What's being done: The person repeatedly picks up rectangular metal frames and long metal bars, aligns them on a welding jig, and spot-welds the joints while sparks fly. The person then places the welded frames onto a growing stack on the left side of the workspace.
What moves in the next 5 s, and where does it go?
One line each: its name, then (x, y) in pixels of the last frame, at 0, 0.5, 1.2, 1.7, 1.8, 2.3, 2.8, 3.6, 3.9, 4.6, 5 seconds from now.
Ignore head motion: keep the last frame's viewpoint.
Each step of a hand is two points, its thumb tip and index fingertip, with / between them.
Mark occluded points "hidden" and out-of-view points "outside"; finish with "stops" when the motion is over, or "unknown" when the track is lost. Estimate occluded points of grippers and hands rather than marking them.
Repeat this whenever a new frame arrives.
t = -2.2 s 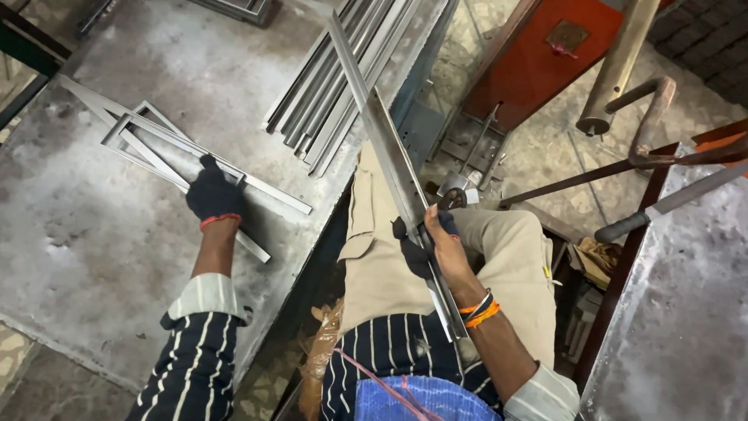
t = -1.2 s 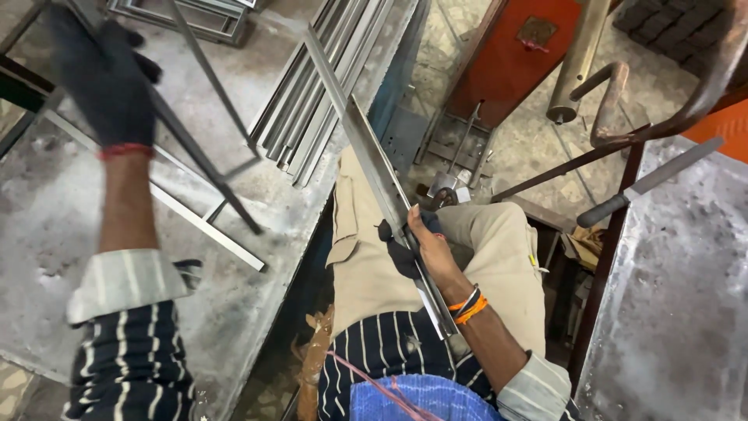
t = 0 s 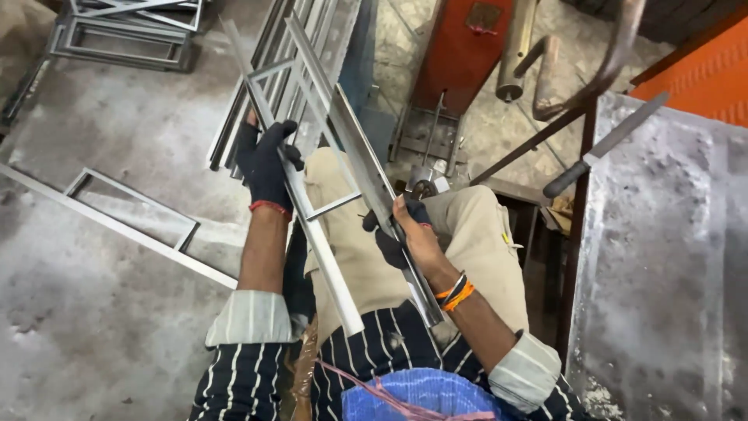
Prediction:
flat steel jig plate with rod: (365, 154) (391, 140) (533, 186) (558, 181) (568, 178) (551, 166) (575, 139) (596, 95) (594, 81) (582, 122) (514, 184)
long steel angle bar: (359, 170) (389, 152) (536, 195) (569, 178) (580, 172) (563, 160) (585, 135) (597, 91) (592, 80) (584, 120) (520, 191)
rectangular steel frame with long side bar: (304, 140) (357, 130) (511, 166) (554, 158) (563, 151) (551, 133) (574, 107) (582, 62) (581, 51) (573, 93) (508, 165)
left hand: (283, 128)/(264, 102) (337, 115)/(313, 83) (464, 153)/(445, 99) (517, 149)/(511, 92) (523, 144)/(524, 88) (514, 133)/(515, 77) (539, 106)/(546, 75) (560, 51)/(562, 42) (559, 40)/(556, 44) (544, 81)/(547, 83) (471, 150)/(482, 135)
right hand: (401, 197)/(369, 227) (417, 198)/(397, 221) (538, 265)/(511, 278) (540, 263)/(504, 251) (545, 259)/(514, 242) (512, 244)/(478, 237) (545, 212)/(516, 217) (573, 156)/(549, 152) (569, 143)/(540, 147) (542, 205)/(536, 187) (435, 263)/(421, 281)

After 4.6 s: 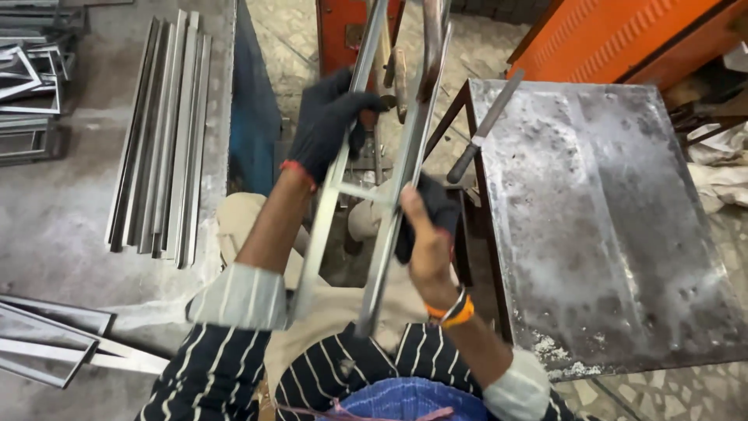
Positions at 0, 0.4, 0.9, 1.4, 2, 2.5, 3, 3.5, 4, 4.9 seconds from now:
flat steel jig plate with rod: (423, 117) (382, 189) (384, 195) (386, 192) (255, 162) (287, 240) (250, 219) (223, 280) (257, 242) (271, 238)
long steel angle bar: (415, 117) (374, 197) (373, 204) (378, 199) (244, 181) (191, 178) (125, 261) outside outside outside
rectangular steel frame with long side bar: (388, 99) (346, 178) (345, 185) (349, 180) (208, 175) (161, 179) (98, 280) outside outside outside
left hand: (371, 92)/(378, 92) (326, 171)/(337, 154) (323, 182)/(334, 164) (328, 181)/(335, 174) (206, 178)/(203, 178) (165, 178)/(156, 187) (92, 289)/(93, 291) outside (187, 279)/(178, 265) (228, 283)/(196, 269)
right hand: (416, 199)/(410, 183) (333, 285)/(329, 306) (335, 296)/(324, 304) (338, 289)/(338, 287) (259, 192)/(286, 199) (309, 254)/(322, 248) (260, 246)/(251, 249) (235, 300)/(235, 305) (265, 269)/(259, 264) (279, 264)/(272, 261)

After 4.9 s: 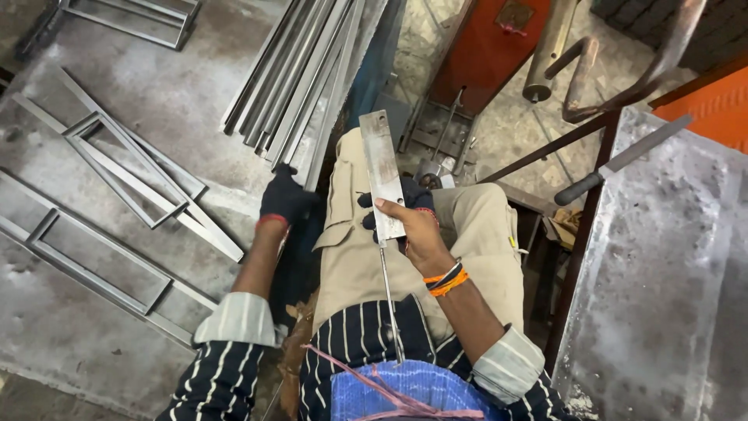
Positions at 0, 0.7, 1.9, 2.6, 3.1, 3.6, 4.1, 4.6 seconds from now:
flat steel jig plate with rod: (382, 175) (400, 121) (416, 109) (370, 113) (356, 97) (338, 111) (340, 111) (336, 117)
long steel angle bar: (339, 76) (384, 82) (400, 125) (361, 127) (347, 113) (337, 127) (335, 121) (335, 131)
rectangular steel frame with long side bar: (126, 170) (126, 170) (126, 170) (126, 170) (126, 170) (126, 170) (114, 168) (182, 161)
left hand: (316, 199)/(293, 174) (384, 113)/(380, 102) (404, 94)/(406, 88) (343, 81)/(364, 98) (323, 77)/(340, 77) (212, 158)/(173, 151) (171, 175)/(126, 163) (178, 159)/(164, 137)
right hand: (381, 203)/(372, 197) (406, 165)/(401, 168) (422, 162)/(417, 171) (407, 172)/(377, 186) (393, 150)/(357, 175) (375, 153)/(344, 183) (372, 150)/(346, 182) (369, 152)/(344, 181)

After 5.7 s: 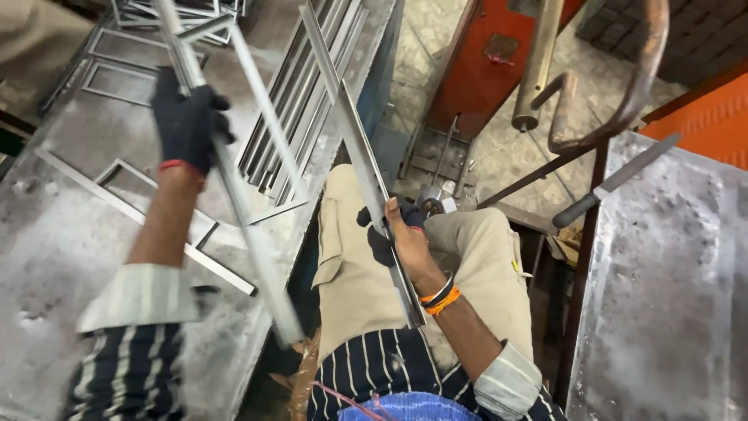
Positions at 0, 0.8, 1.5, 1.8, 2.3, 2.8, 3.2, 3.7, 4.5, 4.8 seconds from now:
flat steel jig plate with rod: (365, 150) (434, 155) (554, 222) (584, 205) (557, 208) (595, 164) (596, 155) (626, 117) (532, 232) (538, 235)
long steel angle bar: (360, 166) (438, 169) (570, 241) (624, 215) (581, 204) (623, 166) (619, 152) (647, 119) (550, 237) (557, 248)
rectangular steel frame with long side bar: (242, 119) (404, 155) (543, 212) (579, 187) (563, 184) (601, 139) (600, 126) (627, 92) (534, 214) (540, 224)
left hand: (208, 90)/(193, 65) (370, 114)/(362, 74) (506, 189)/(499, 134) (532, 166)/(540, 123) (526, 173)/(530, 117) (539, 163)/(534, 113) (541, 145)/(548, 121) (559, 113)/(567, 98) (464, 226)/(469, 199) (466, 237)/(476, 212)
right hand: (393, 197)/(367, 220) (451, 224)/(429, 227) (541, 319)/(498, 308) (559, 279)/(518, 294) (524, 297)/(484, 287) (562, 238)/(526, 239) (570, 229)/(518, 238) (598, 181)/(562, 187) (472, 316)/(452, 300) (475, 321)/(455, 310)

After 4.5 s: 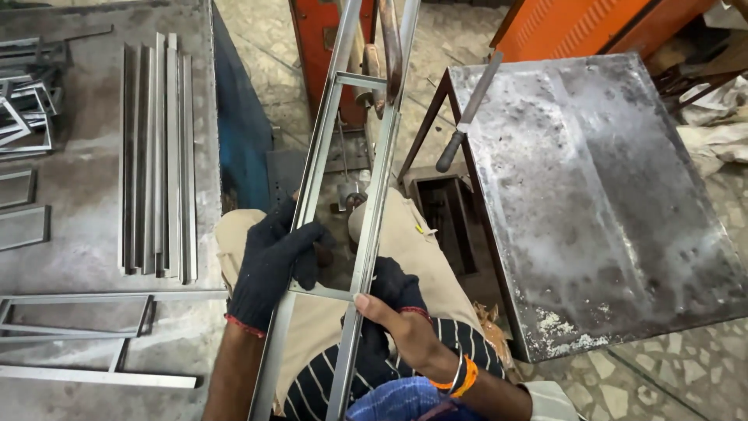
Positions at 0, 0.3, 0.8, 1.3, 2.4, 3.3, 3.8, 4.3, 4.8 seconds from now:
flat steel jig plate with rod: (383, 199) (382, 201) (243, 181) (205, 312) (258, 219) (286, 213) (284, 125) (275, 150) (202, 233)
long steel angle bar: (375, 201) (374, 206) (230, 184) (99, 353) outside stops
rectangular steel frame with long side bar: (345, 189) (344, 195) (196, 195) (53, 379) outside stops
long steel angle bar: hidden hidden hidden hidden (167, 162) (197, 120) (247, 89) (270, 167) (200, 235)
left hand: (313, 225)/(314, 197) (316, 234)/(321, 206) (216, 226)/(200, 211) (80, 387)/(68, 391) (203, 269)/(189, 262) (236, 167)/(243, 172) (287, 204)/(300, 206) (242, 184)/(254, 174) (167, 204)/(203, 204)
right hand: (364, 298)/(348, 291) (361, 302)/(349, 300) (258, 229)/(286, 235) (229, 315)/(244, 323) (280, 252)/(266, 247) (294, 233)/(293, 239) (301, 183)/(301, 178) (302, 195)/(298, 188) (263, 262)/(246, 292)

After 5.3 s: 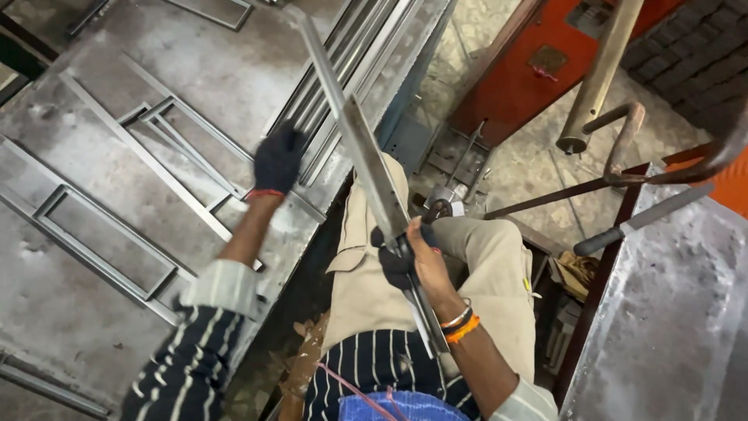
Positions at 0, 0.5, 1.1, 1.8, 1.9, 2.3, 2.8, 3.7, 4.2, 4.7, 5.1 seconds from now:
flat steel jig plate with rod: (376, 167) (390, 170) (401, 176) (462, 164) (476, 168) (562, 202) (642, 258) (629, 236) (652, 206) (697, 159) (667, 203)
long steel angle bar: (369, 187) (385, 189) (391, 193) (452, 170) (465, 174) (547, 203) (630, 254) (624, 227) (647, 195) (683, 156) (658, 198)
rectangular steel frame with long side bar: (205, 152) (194, 155) (273, 86) (439, 164) (458, 169) (580, 214) (686, 264) (663, 219) (701, 178) (733, 137) (712, 188)
left hand: (304, 135)/(296, 126) (229, 154)/(231, 153) (241, 39)/outside (400, 101)/(387, 71) (420, 103)/(407, 78) (515, 183)/(507, 139) (579, 216)/(582, 162) (572, 195)/(579, 150) (611, 163)/(613, 142) (649, 119)/(648, 123) (621, 162)/(629, 156)
right hand: (418, 219)/(378, 244) (428, 217)/(390, 239) (429, 227)/(390, 244) (472, 236)/(439, 245) (483, 242)/(447, 246) (546, 291)/(505, 287) (594, 338)/(561, 345) (579, 314)/(549, 311) (610, 276)/(569, 263) (654, 225)/(611, 215) (607, 265)/(588, 252)

